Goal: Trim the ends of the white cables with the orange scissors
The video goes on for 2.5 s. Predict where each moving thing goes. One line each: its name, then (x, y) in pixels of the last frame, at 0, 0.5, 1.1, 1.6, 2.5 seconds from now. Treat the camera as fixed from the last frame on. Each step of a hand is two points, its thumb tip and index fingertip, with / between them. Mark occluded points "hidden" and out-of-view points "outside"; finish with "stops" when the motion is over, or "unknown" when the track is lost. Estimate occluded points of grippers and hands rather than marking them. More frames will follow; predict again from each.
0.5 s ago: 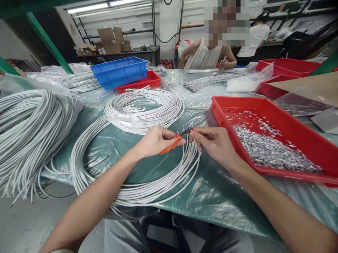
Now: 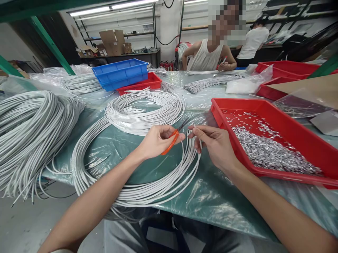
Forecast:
single white cable: (171, 198) (171, 199) (171, 199) (172, 208) (174, 205)
left hand: (188, 139)/(174, 140) (190, 141)/(179, 139) (190, 140)/(177, 138) (190, 140)/(175, 137) (171, 141)/(165, 145)
right hand: (192, 129)/(187, 128) (184, 141)/(181, 140) (185, 138)/(181, 142) (185, 136)/(182, 144) (186, 138)/(187, 131)

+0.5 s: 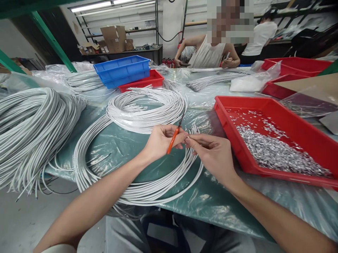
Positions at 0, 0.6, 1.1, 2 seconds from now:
single white cable: (173, 197) (172, 198) (174, 207) (175, 204)
left hand: (193, 140)/(182, 138) (194, 139)/(179, 137) (193, 139)/(177, 136) (173, 140)/(167, 143)
right hand: (186, 140)/(184, 138) (188, 137)/(183, 141) (188, 135)/(185, 142) (188, 137)/(189, 130)

